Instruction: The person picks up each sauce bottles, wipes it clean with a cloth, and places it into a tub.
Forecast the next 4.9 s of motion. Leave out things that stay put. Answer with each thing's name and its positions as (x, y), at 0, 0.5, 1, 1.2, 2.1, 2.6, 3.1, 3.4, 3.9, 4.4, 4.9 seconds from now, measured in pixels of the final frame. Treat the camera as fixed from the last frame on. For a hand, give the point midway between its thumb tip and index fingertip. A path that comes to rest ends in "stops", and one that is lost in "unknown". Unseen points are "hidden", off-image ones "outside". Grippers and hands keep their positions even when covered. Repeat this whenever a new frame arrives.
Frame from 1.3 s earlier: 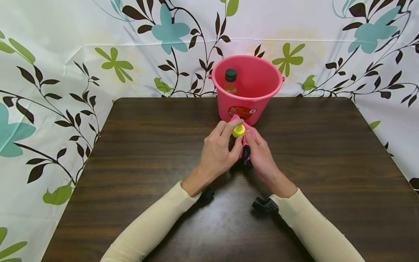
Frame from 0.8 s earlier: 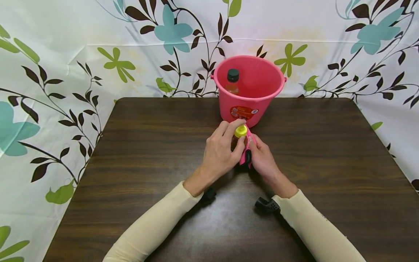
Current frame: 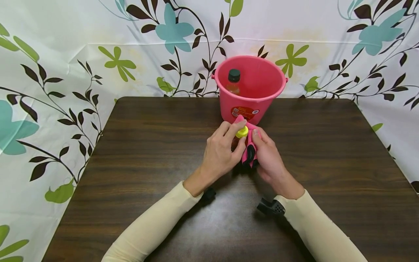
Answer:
pink cloth with black trim: (250, 138) (253, 130) (258, 123) (259, 124) (248, 130) (246, 130) (249, 138) (248, 142) (249, 141) (251, 134) (256, 119)
right hand: (242, 128) (247, 117) (257, 109) (259, 111) (243, 118) (240, 121) (240, 131) (239, 135) (241, 131) (244, 122) (254, 110)

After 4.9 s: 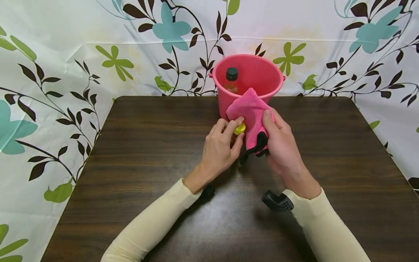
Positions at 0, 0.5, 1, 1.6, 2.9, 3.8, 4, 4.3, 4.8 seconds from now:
pink cloth with black trim: (253, 118) (254, 123) (252, 126) (243, 127) (244, 147) (246, 139) (247, 135) (248, 130) (253, 122)
right hand: (251, 108) (253, 112) (249, 115) (235, 114) (236, 133) (236, 123) (236, 120) (240, 115) (251, 109)

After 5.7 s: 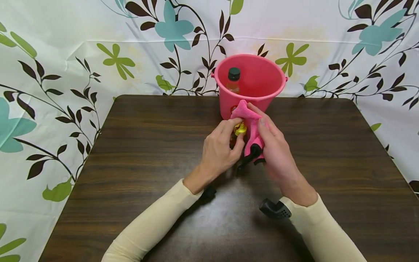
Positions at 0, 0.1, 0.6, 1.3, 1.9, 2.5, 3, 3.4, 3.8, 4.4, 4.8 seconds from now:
pink cloth with black trim: (252, 128) (249, 129) (245, 129) (247, 140) (246, 148) (248, 141) (251, 131) (254, 116) (255, 122) (253, 127) (246, 129)
right hand: (246, 111) (242, 111) (237, 115) (237, 126) (237, 132) (239, 125) (243, 115) (253, 105) (253, 108) (247, 111) (239, 114)

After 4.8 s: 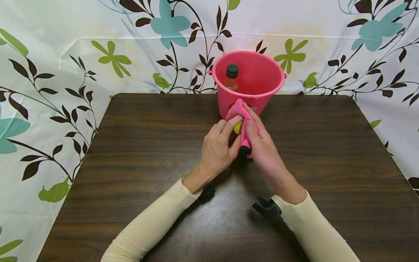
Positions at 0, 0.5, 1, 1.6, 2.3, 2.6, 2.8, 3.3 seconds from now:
pink cloth with black trim: (244, 127) (247, 138) (247, 143) (246, 148) (250, 134) (251, 128) (253, 121) (255, 125)
right hand: (237, 112) (237, 122) (239, 125) (237, 134) (241, 120) (244, 114) (250, 109) (255, 111)

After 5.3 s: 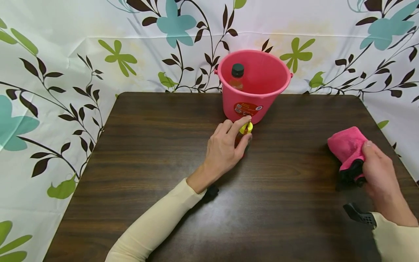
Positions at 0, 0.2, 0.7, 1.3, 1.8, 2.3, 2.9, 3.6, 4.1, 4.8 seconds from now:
pink cloth with black trim: hidden (344, 151) (331, 161) (334, 160) (338, 166) stops

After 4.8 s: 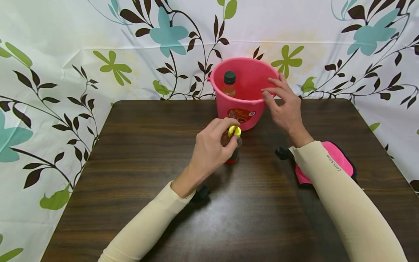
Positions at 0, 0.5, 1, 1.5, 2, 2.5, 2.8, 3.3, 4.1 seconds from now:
sauce bottle with yellow cap: (235, 139) (233, 146) (234, 139) (238, 116) (239, 92) (245, 77) (246, 73) (248, 67) (246, 84)
left hand: (231, 131) (229, 130) (228, 120) (229, 94) (230, 63) (236, 43) (238, 39) (241, 36) (239, 66)

